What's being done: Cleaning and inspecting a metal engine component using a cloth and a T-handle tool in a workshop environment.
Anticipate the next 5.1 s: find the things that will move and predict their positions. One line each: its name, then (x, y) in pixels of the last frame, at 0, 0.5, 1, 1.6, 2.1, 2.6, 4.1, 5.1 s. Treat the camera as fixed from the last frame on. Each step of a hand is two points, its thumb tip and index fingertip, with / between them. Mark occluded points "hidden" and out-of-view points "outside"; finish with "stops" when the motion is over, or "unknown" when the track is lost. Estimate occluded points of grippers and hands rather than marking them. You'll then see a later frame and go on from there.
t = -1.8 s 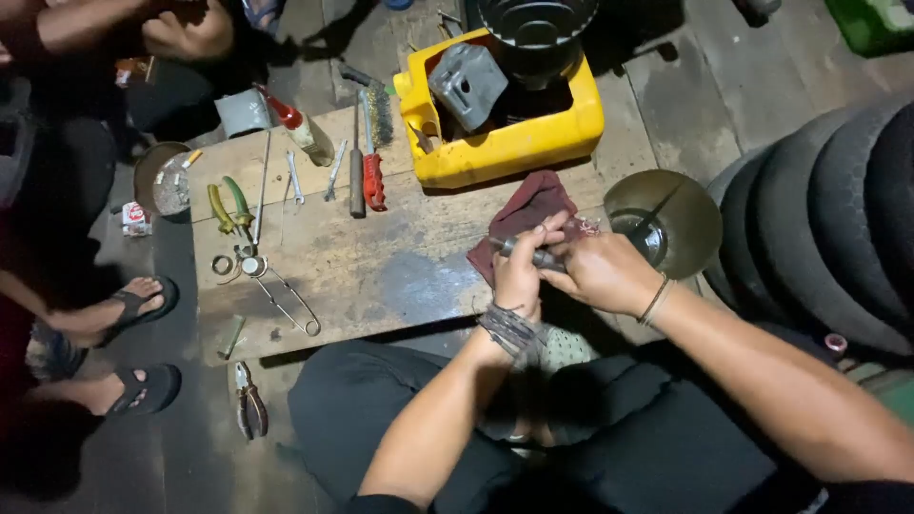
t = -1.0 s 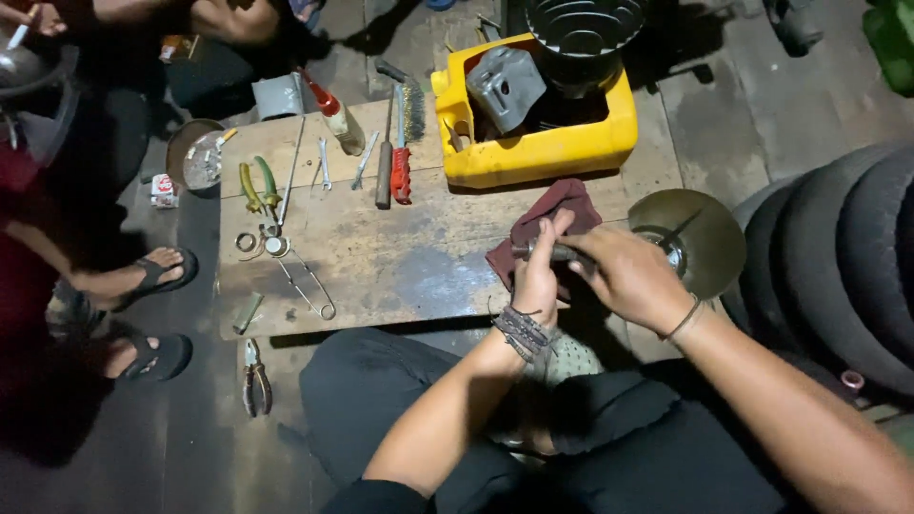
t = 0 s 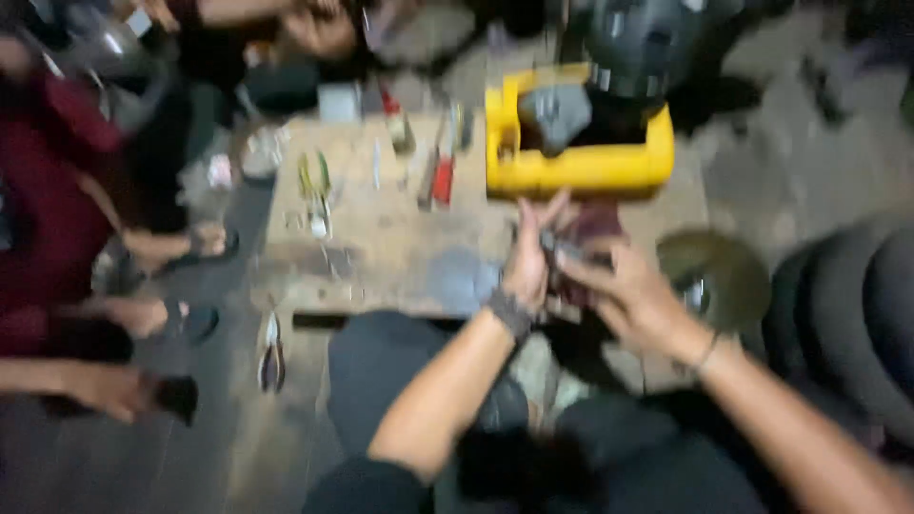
metal T-handle tool with cylindrical socket: (563, 247) (575, 244) (564, 259) (561, 257) (569, 260) (626, 256) (639, 234) (580, 208)
left hand: (527, 204)/(575, 189) (538, 202)/(595, 187) (519, 216)/(587, 202) (518, 213)/(574, 206) (529, 213)/(583, 204) (580, 204)/(635, 201) (586, 176)/(660, 167) (529, 155)/(598, 151)
right hand: (585, 292)/(559, 257) (621, 250)/(601, 234) (604, 267)/(592, 215) (593, 308)/(568, 268) (589, 286)/(570, 249) (642, 306)/(615, 301) (644, 286)/(651, 298) (617, 208)/(595, 177)

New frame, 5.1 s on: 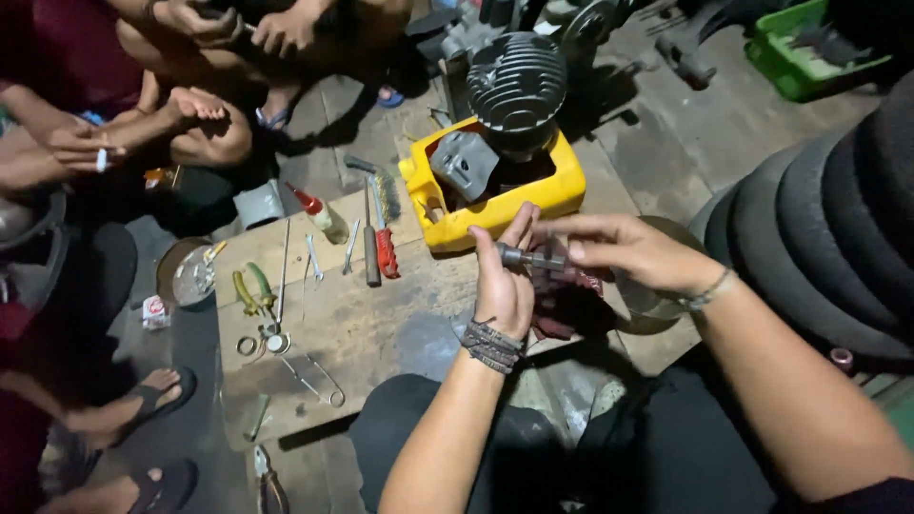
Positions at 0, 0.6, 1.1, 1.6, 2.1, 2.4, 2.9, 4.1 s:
metal T-handle tool with cylindrical socket: (530, 260) (544, 258) (558, 246) (565, 219) (561, 240) (560, 244) (551, 251) (552, 257)
left hand: (468, 227)/(528, 201) (479, 225)/(533, 194) (500, 226)/(545, 193) (553, 242)/(546, 206) (542, 243)/(546, 227) (540, 246)/(545, 235) (533, 253)/(538, 240) (530, 256)/(539, 248)
right hand: (562, 255)/(533, 229) (591, 274)/(552, 234) (590, 253)/(585, 283) (610, 206)/(603, 232) (586, 260)/(588, 260) (604, 230)/(597, 276) (587, 235)/(583, 276) (591, 276)/(587, 256)

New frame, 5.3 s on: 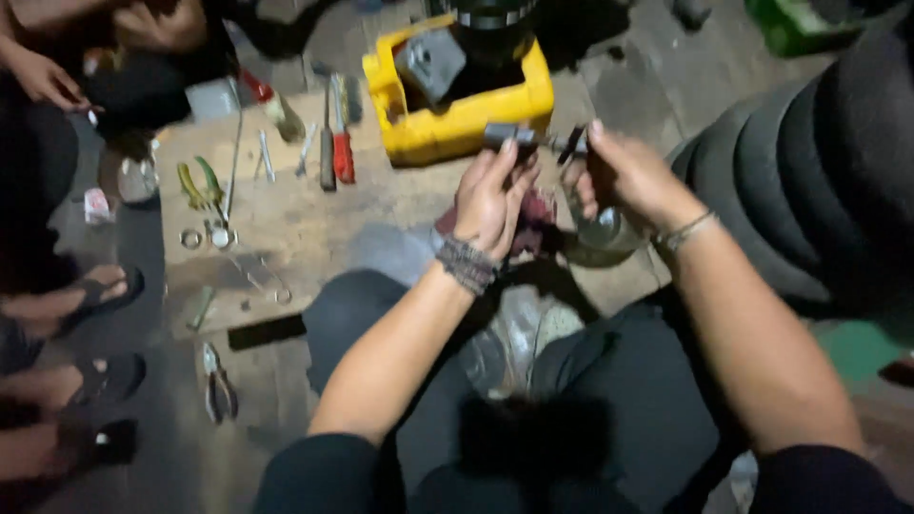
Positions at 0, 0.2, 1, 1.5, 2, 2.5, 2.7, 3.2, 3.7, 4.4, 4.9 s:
metal T-handle tool with cylindrical socket: (540, 140) (544, 137) (510, 141) (504, 153) (513, 160) (510, 161) (506, 162) (510, 162) (506, 158) (502, 150) (505, 147)
left hand: (512, 136)/(526, 136) (514, 142)/(507, 165) (487, 137)/(491, 146) (480, 152)/(492, 145) (487, 161)/(501, 148) (484, 165)/(495, 152) (482, 164)/(493, 155) (485, 164)/(495, 153) (479, 160)/(490, 153) (473, 144)/(486, 144) (479, 144)/(489, 143)
right hand: (592, 126)/(576, 167) (581, 164)/(579, 134) (567, 130)/(552, 195) (556, 132)/(552, 189) (565, 145)/(566, 192) (558, 141)/(563, 189) (549, 158)/(553, 182) (555, 148)/(549, 191) (554, 143)/(557, 191) (545, 161)/(548, 176) (556, 140)/(553, 176)

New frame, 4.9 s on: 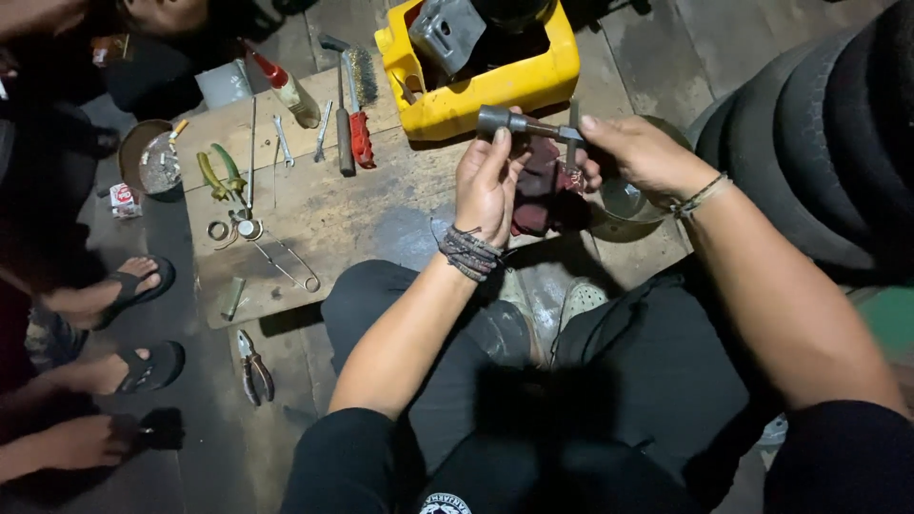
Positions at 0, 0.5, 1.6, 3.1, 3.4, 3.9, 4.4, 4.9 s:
metal T-handle tool with cylindrical socket: (530, 127) (537, 128) (529, 124) (589, 9) (574, 3) (545, 64) (618, 52) (624, 91)
left hand: (504, 126)/(514, 124) (503, 128)/(514, 119) (493, 121)/(506, 118) outside (542, 3)/outside (524, 45)/(536, 33) (593, 33)/(604, 30) (629, 73)/(624, 64)
right hand: (585, 117)/(580, 155) (595, 109)/(588, 165) (576, 112)/(574, 174) (677, 38)/(588, 108) outside/(620, 64) (577, 98)/(572, 122) (673, 84)/(638, 85) (617, 138)/(603, 136)

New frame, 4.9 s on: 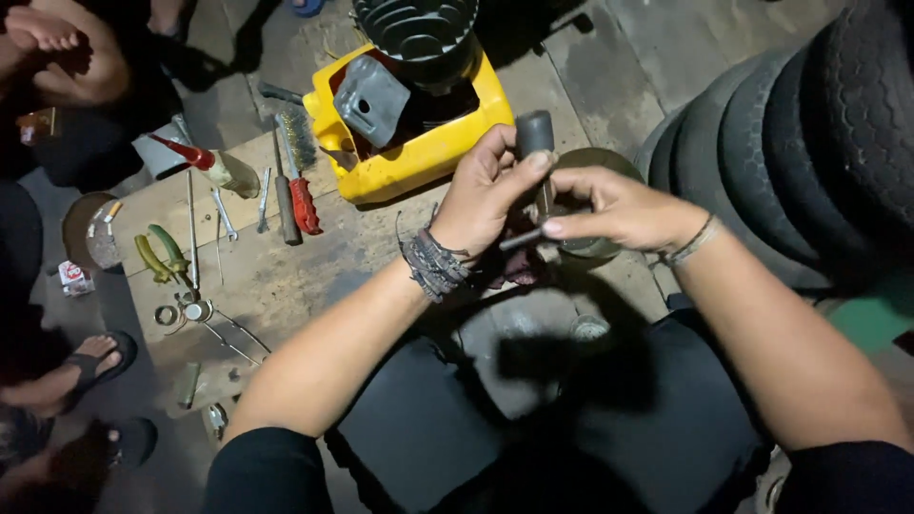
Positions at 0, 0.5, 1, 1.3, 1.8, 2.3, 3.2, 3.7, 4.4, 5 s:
metal T-handle tool with cylindrical socket: (541, 178) (510, 155) (520, 150) (514, 157) (518, 150) (493, 174) (496, 177) (498, 184) (500, 187) (508, 181)
left hand: (544, 160)/(541, 145) (501, 140)/(507, 127) (504, 145)/(509, 136) (522, 157)/(525, 147) (501, 139)/(515, 134) (510, 153)/(515, 130) (496, 163)/(486, 112) (524, 150)/(513, 133) (510, 160)/(525, 143) (523, 165)/(521, 152)
right hand: (537, 232)/(526, 224) (514, 208)/(514, 191) (518, 197)/(520, 191) (513, 209)/(524, 200) (517, 191)/(516, 193) (509, 216)/(510, 211) (508, 221)/(513, 218) (510, 220)/(519, 210) (515, 225)/(524, 214) (525, 214)/(535, 209)

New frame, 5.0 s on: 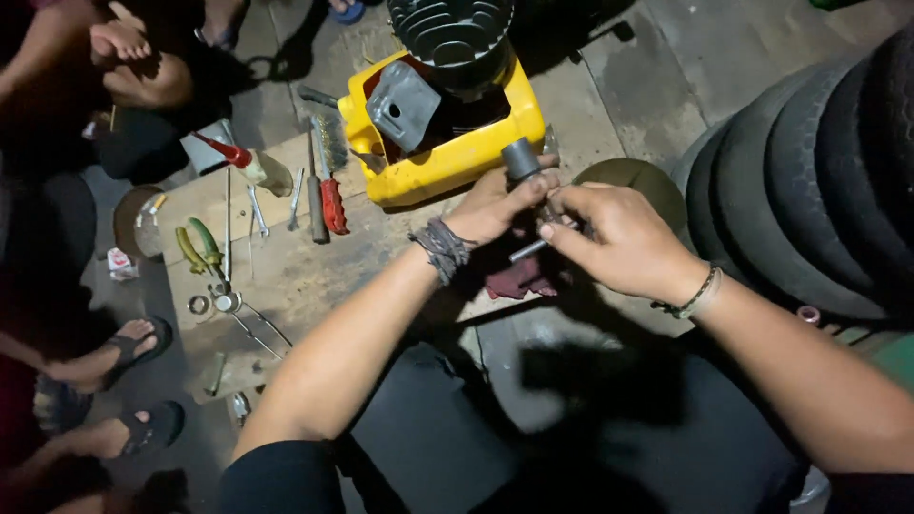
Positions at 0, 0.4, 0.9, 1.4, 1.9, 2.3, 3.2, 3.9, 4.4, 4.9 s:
metal T-handle tool with cylindrical socket: (537, 193) (538, 192) (561, 178) (545, 190) (543, 203) (568, 187) (574, 180) (526, 178) (520, 170) (520, 162)
left hand: (553, 177)/(552, 163) (545, 194)/(559, 157) (521, 186)/(510, 166) (550, 185)/(534, 125) (565, 177)/(556, 145) (532, 190)/(532, 197) (517, 151)/(550, 164) (513, 150)/(499, 176) (502, 144)/(499, 170) (500, 142)/(502, 155)
right hand: (552, 228)/(563, 223) (550, 229)/(559, 223) (566, 217)/(568, 210) (554, 226)/(571, 228) (555, 235)/(579, 229) (572, 233)/(593, 220) (579, 211)/(598, 203) (611, 172)/(583, 127) (609, 179)/(603, 109) (585, 184)/(577, 110)

